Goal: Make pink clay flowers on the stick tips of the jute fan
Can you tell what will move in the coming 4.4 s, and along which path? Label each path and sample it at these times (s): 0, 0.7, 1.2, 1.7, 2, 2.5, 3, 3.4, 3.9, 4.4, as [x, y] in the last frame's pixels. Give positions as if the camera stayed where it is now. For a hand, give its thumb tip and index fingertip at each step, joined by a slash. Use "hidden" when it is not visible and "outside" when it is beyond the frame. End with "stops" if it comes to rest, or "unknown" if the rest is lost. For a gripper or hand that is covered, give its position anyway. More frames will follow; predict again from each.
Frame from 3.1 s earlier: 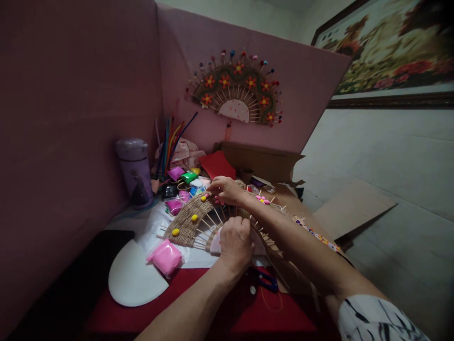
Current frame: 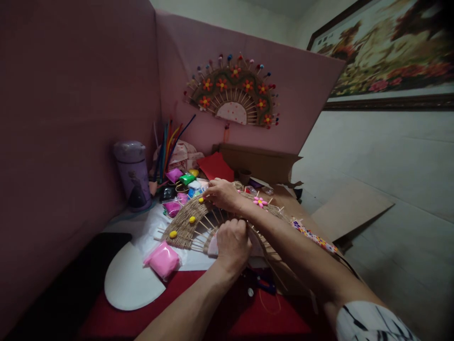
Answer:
lump of pink clay: hidden [226, 218] [231, 218] [238, 217] [242, 223] [244, 221] [246, 218] [243, 225] [239, 234] [238, 234]
left hand: [241, 229]/[244, 232] [235, 211]/[236, 213] [233, 209]/[232, 200] unknown
right hand: [208, 197]/[204, 198] [208, 194]/[205, 194] [234, 213]/[231, 212] [243, 215]/[244, 217] [248, 216]/[247, 215] [249, 221]/[250, 223] [263, 211]/[262, 212] [255, 216]/[251, 210] [253, 218]/[252, 218] [252, 216]/[250, 214]

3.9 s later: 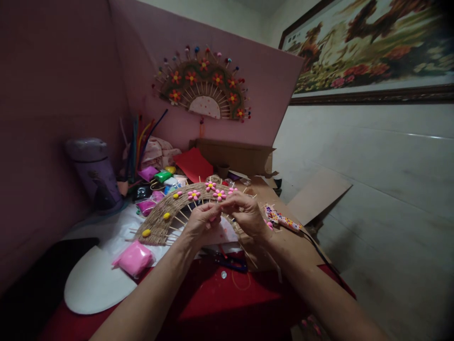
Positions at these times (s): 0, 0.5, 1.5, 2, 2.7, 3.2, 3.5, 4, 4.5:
left hand: [223, 204]/[219, 213] [224, 204]/[220, 210] [219, 200]/[217, 206] [221, 202]/[219, 205] [222, 204]/[221, 201] [224, 206]/[221, 201] [224, 205]/[221, 201] [224, 203]/[221, 213] [223, 204]/[220, 213]
right hand: [221, 208]/[221, 208] [221, 206]/[219, 204] [231, 205]/[223, 199] [230, 209]/[220, 201] [230, 209]/[221, 202] [227, 211]/[220, 205] [225, 211]/[219, 203] [224, 209]/[221, 205] [225, 208]/[222, 206]

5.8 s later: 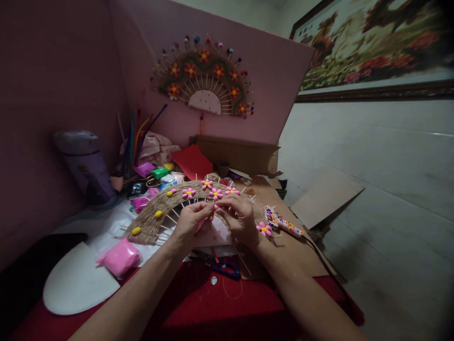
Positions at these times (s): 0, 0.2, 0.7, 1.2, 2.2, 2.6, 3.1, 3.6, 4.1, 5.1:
small pink clay petal: [216, 207] [216, 207] [216, 207] [215, 206] [167, 182] [169, 188] stops
left hand: [216, 204]/[212, 214] [216, 204]/[212, 214] [216, 205]/[214, 210] [216, 203]/[213, 211] [172, 183]/[168, 181] [170, 189]/[167, 185] [171, 188]/[170, 188] [171, 189]/[170, 189] [171, 189]/[171, 187] [161, 189]/[170, 189]

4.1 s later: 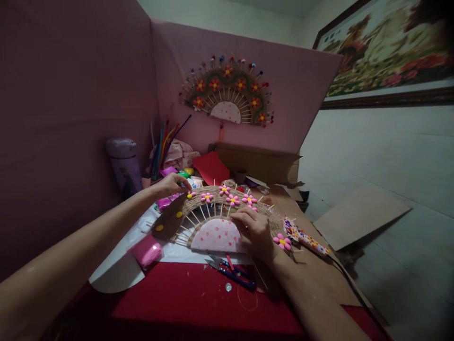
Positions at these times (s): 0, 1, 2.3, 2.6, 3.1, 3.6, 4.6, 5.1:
left hand: [191, 191]/[191, 189] [183, 191]/[190, 191] [182, 195]/[192, 192] [182, 194]/[190, 191] [181, 193]/[189, 191] [202, 186]/[203, 180] [239, 208]/[236, 214] [236, 211]/[230, 211]

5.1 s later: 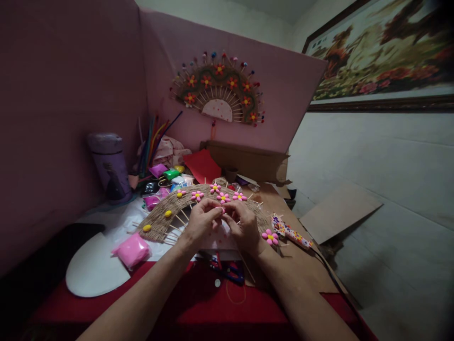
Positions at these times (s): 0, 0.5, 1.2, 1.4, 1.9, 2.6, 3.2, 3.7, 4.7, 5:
lump of pink clay: hidden hidden [210, 223] hidden hidden hidden hidden [211, 220] [219, 220] [219, 220]
left hand: [226, 208]/[221, 208] [224, 210]/[217, 208] [223, 203]/[219, 206] [224, 204]/[220, 206] [224, 208]/[217, 207] [227, 206]/[223, 212] [225, 203]/[218, 217] [221, 202]/[220, 211] [226, 203]/[221, 219] [225, 204]/[222, 217]

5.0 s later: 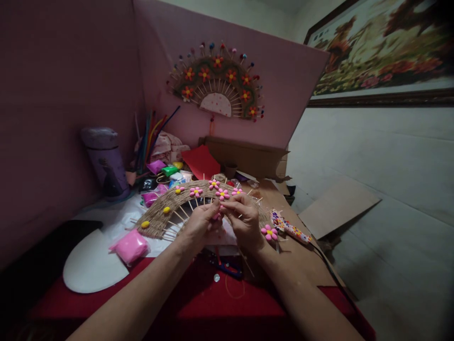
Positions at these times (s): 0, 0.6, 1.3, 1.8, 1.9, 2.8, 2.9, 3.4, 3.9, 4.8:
lump of pink clay: [218, 216] [213, 221] [214, 218] [214, 220] [212, 223] [209, 224] [208, 225] hidden hidden [209, 224]
left hand: [223, 199]/[221, 213] [226, 204]/[221, 212] [220, 199]/[221, 205] [222, 200]/[224, 206] [224, 202]/[225, 205] [225, 205]/[224, 199] [224, 203]/[223, 202] [225, 203]/[223, 206] [225, 205]/[222, 209] [224, 203]/[225, 201]
right hand: [224, 208]/[219, 204] [226, 208]/[220, 202] [229, 206]/[222, 202] [230, 206]/[223, 202] [230, 206]/[224, 202] [234, 204]/[228, 198] [234, 204]/[228, 198] [233, 205]/[227, 199] stops

